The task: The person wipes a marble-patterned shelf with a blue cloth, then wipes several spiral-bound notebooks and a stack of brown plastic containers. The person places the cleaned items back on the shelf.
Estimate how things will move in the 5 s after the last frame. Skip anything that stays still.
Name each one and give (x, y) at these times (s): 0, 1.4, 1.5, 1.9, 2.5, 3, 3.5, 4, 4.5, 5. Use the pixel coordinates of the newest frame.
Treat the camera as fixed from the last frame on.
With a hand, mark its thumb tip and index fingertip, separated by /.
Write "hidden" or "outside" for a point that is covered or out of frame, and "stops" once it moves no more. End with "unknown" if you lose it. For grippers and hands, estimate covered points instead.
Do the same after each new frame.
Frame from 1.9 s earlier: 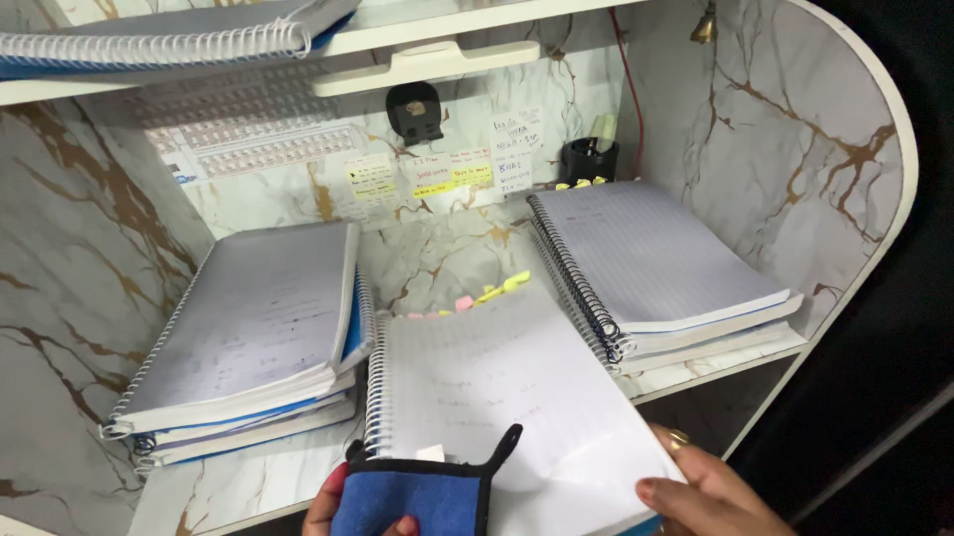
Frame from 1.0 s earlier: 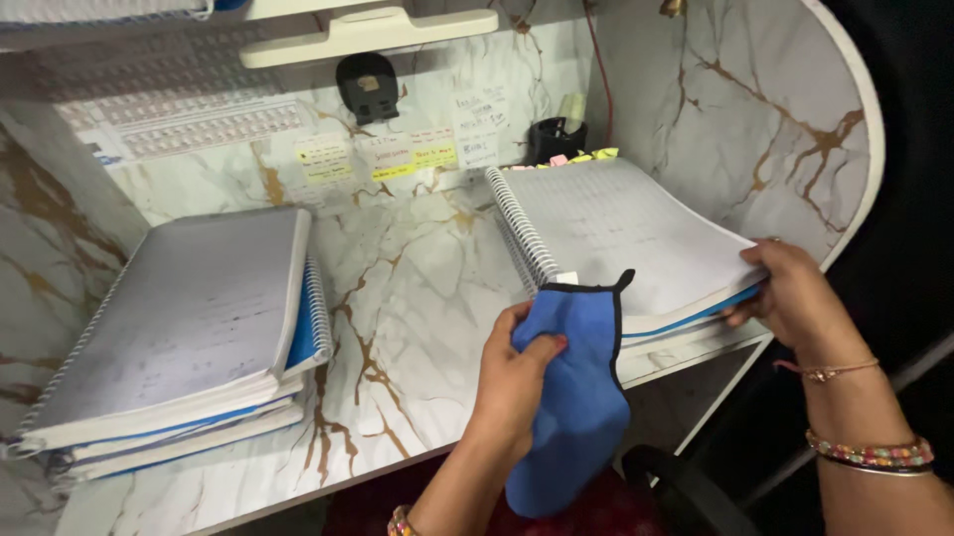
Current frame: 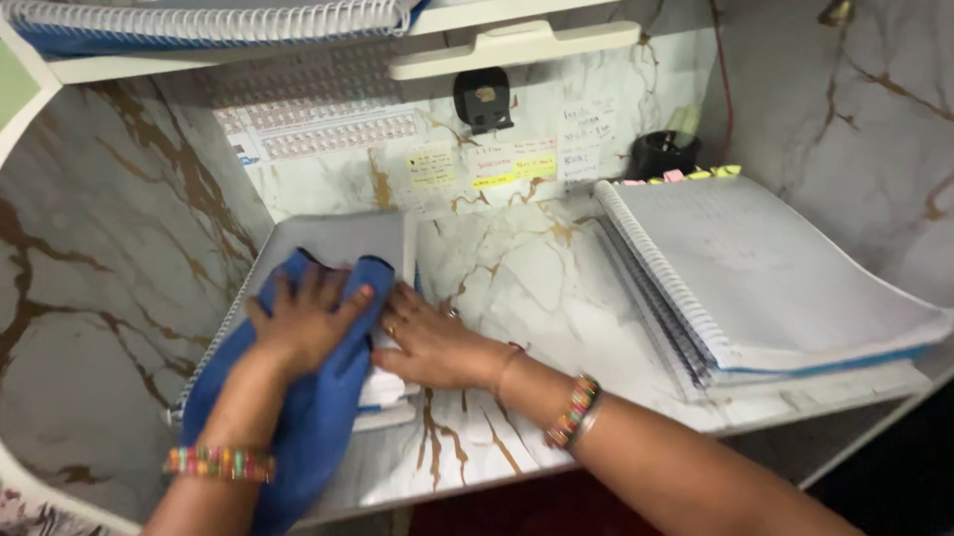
blue cleaning cloth: (291, 384) (322, 317) (324, 326) (327, 314) (312, 346) (342, 357) (340, 365) (377, 340) (396, 367) (409, 334)
thick spiral notebook with grey front and blue back: (310, 305) (310, 305) (310, 305) (310, 305) (310, 305) (310, 305) (311, 297) (308, 312) (339, 322) (334, 337)
left hand: (368, 295)/(340, 261) (384, 245)/(368, 221) (398, 256)/(385, 226) (384, 244)/(363, 220) (384, 277)/(378, 248) (386, 282)/(369, 264) (269, 283)/(262, 280) (272, 284)/(261, 293) (290, 320)/(289, 308) (310, 327)/(311, 312)
right hand: (373, 362)/(372, 306) (406, 370)/(397, 320) (405, 369)/(397, 320) (406, 369)/(397, 318) (407, 367)/(402, 318) (428, 325)/(414, 284) (294, 365)/(279, 310) (332, 340)/(326, 290) (356, 377)/(348, 320) (371, 326)/(374, 275)

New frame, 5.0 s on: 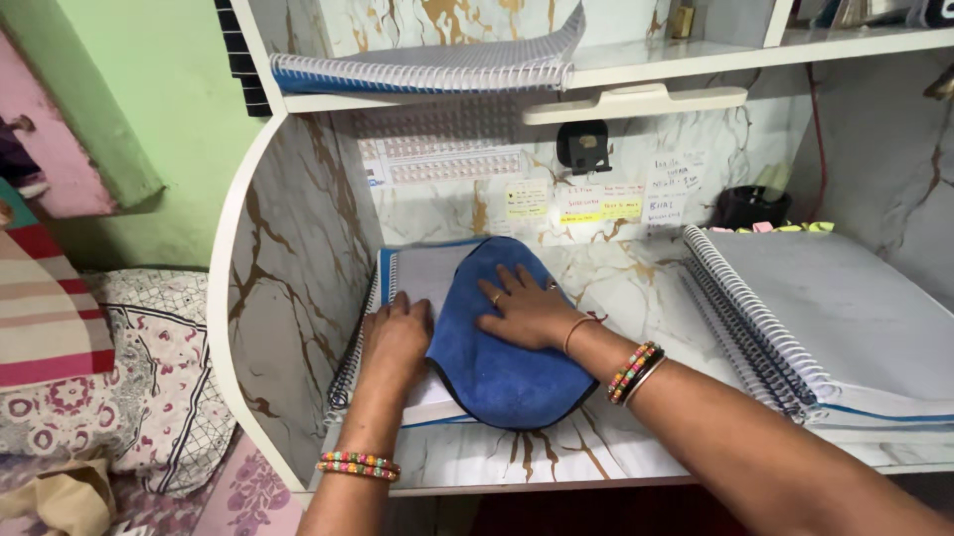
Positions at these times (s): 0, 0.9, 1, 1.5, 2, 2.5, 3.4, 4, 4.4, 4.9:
blue cleaning cloth: (511, 337) (514, 341) (520, 354) (512, 341) (510, 353) (494, 310) (583, 373) (606, 359) (679, 252) (766, 192)
thick spiral notebook with grey front and blue back: (462, 328) (485, 331) (492, 334) (499, 337) (497, 337) (503, 348) (551, 368) (560, 363) (535, 342) (601, 286)
left hand: (425, 321)/(424, 307) (429, 342)/(438, 302) (434, 334)/(442, 301) (445, 343)/(441, 302) (451, 331)/(451, 300) (445, 320)/(445, 293) (493, 332)/(492, 310) (524, 421)/(488, 399) (492, 370)/(467, 347) (591, 239)/(573, 188)
right hand: (482, 325)/(483, 281) (489, 316)/(491, 276) (491, 336)/(489, 292) (477, 309)/(468, 274) (471, 327)/(457, 298) (468, 296)/(445, 258) (559, 354)/(545, 313) (627, 290)/(610, 283) (741, 201)/(708, 188) (855, 141)/(813, 119)

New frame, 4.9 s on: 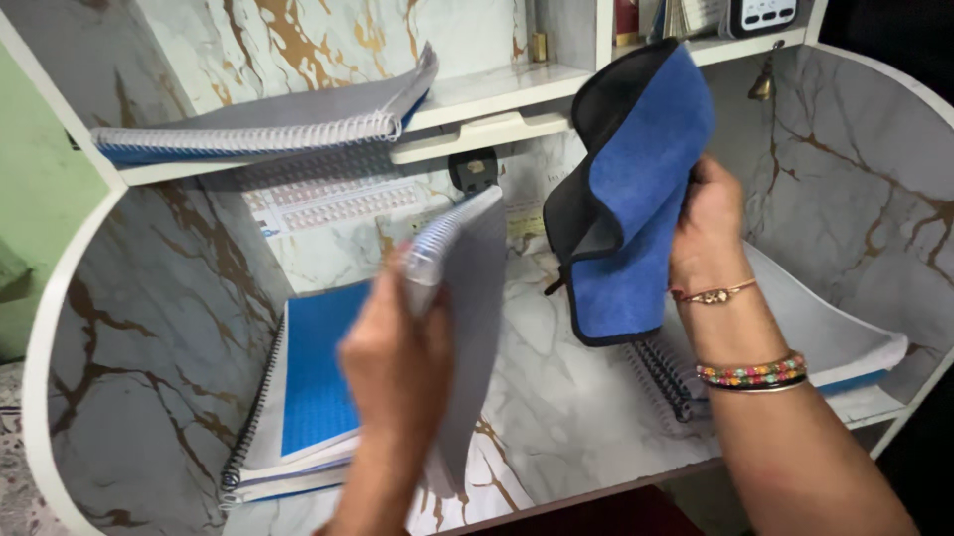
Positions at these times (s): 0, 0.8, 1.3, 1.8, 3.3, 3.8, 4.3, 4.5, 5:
blue cleaning cloth: (629, 201) (680, 185) (626, 216) (544, 417) (512, 408) (523, 366) (506, 369) (516, 409) (518, 381)
thick spiral notebook with grey front and blue back: (455, 328) (558, 391) stops
left hand: (432, 284)/(399, 238) (640, 454)/(637, 415) (447, 429)/(435, 378) (436, 383)/(435, 360) (528, 361)/(509, 340) (600, 330)/(584, 306) (538, 332)/(516, 303) (558, 380)/(545, 340) (563, 349)/(546, 314)
right hand: (692, 145)/(654, 128) (747, 121)/(704, 104) (686, 134)/(642, 131) (501, 397)/(500, 353) (574, 427)/(594, 355) (577, 441)/(597, 362) (583, 429)/(593, 368) (582, 425)/(596, 362) (582, 434)/(591, 356)

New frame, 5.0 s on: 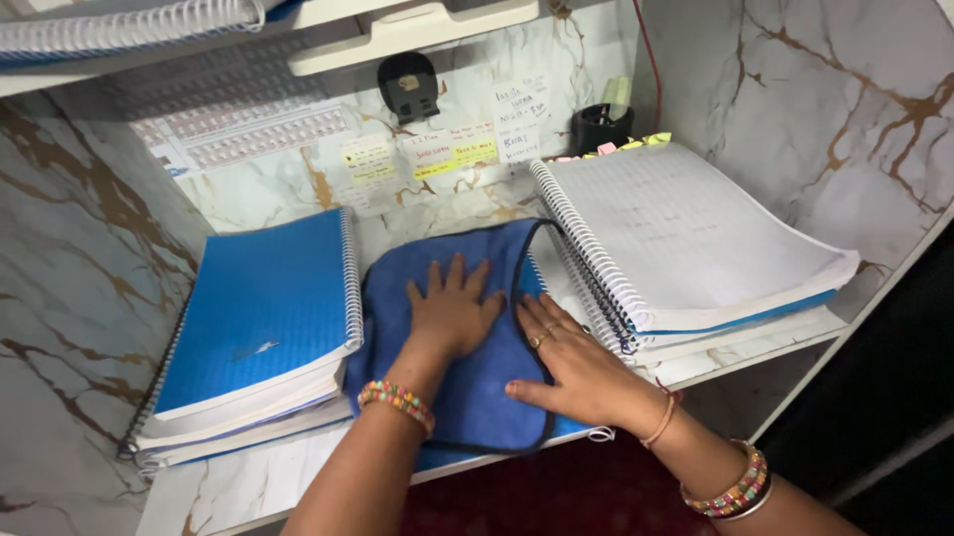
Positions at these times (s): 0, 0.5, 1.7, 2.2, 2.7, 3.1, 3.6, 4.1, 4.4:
blue cleaning cloth: (452, 335) (448, 381) (450, 374) (427, 385) (440, 368) (414, 348) (461, 309) (448, 295) (452, 326)
left hand: (498, 299)/(481, 262) (505, 338)/(490, 293) (524, 351)/(501, 302) (475, 362)/(462, 321) (488, 327)/(464, 290) (421, 272)/(409, 266) (552, 285)/(530, 262) (523, 267)/(496, 239) (535, 318)/(525, 276)
right hand: (511, 390)/(523, 306) (512, 369)/(532, 323) (527, 354)/(539, 286) (517, 369)/(526, 292) (514, 380)/(532, 297) (515, 394)/(517, 306) (520, 392)/(536, 343) (537, 463)/(532, 347) (527, 455)/(543, 315)

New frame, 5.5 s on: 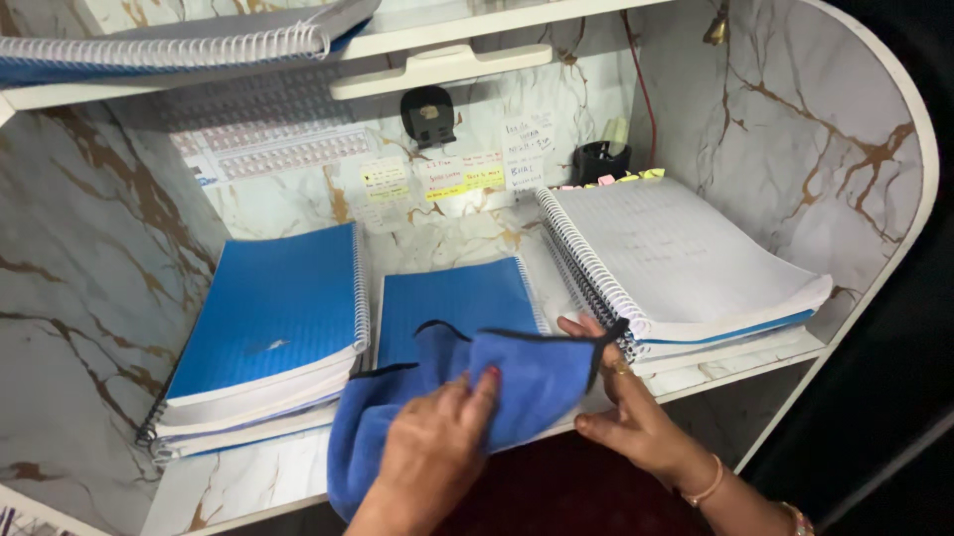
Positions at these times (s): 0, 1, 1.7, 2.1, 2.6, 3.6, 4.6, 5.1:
blue cleaning cloth: (447, 399) (641, 429) (465, 405) (518, 406) (543, 415) (252, 360) (239, 342) (270, 380)
thick spiral notebook with grey front and blue back: (459, 339) (625, 280) (659, 257) (675, 230) (667, 234) stops
spiral notebook with scuffed blue cover: (276, 310) (276, 310) (276, 310) (276, 310) (276, 310) (276, 310) (313, 302) (359, 314)
left hand: (470, 416)/(483, 368) (561, 317)/(553, 321) (445, 375)/(444, 356) (493, 359)/(501, 353) (517, 367)/(526, 364) (319, 307)/(294, 291) (292, 287)/(285, 279) (286, 291)/(288, 298)
right hand: (572, 421)/(583, 318) (725, 273)/(702, 269) (748, 244)/(734, 226) (752, 211)/(732, 194) (612, 299)/(610, 233) (328, 410)/(328, 336) (368, 341)/(377, 312) (394, 304)/(395, 281)

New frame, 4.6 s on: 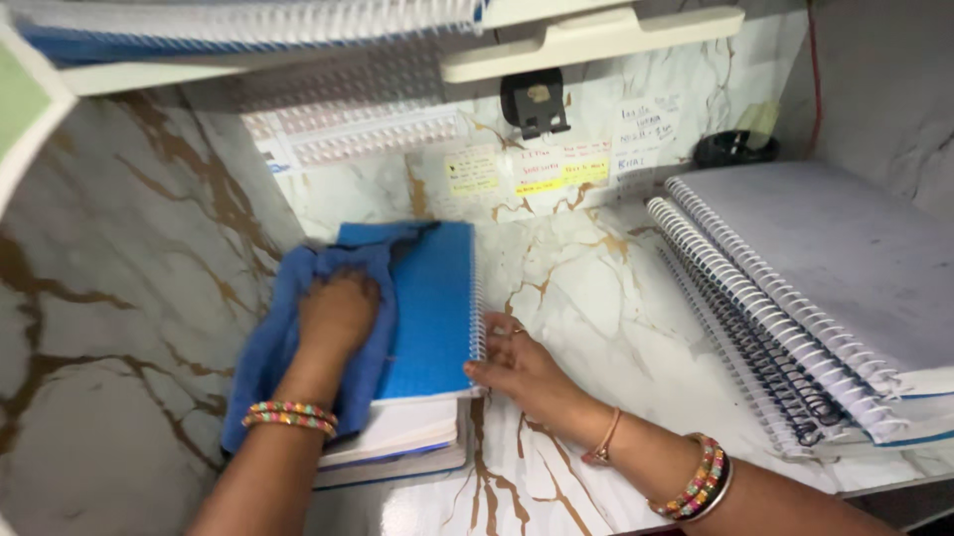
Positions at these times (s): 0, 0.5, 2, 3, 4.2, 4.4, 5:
blue cleaning cloth: (313, 339) (353, 400) (504, 448) (528, 361) (525, 374) (520, 417) (521, 386)
spiral notebook with scuffed blue cover: (405, 313) (471, 343) (636, 485) (636, 485) (636, 485) (636, 485) (619, 441)
left hand: (372, 281)/(363, 268) (374, 296)/(373, 301) (584, 439)/(555, 374) (598, 338)/(577, 296) (598, 353)/(581, 309) (589, 400)/(585, 352) (611, 366)/(587, 313)
right hand: (469, 366)/(474, 323) (522, 339)/(519, 303) (620, 429)/(613, 354) (623, 411)/(626, 360) (613, 406)/(620, 351) (619, 401)/(620, 345) (617, 395)/(644, 326)

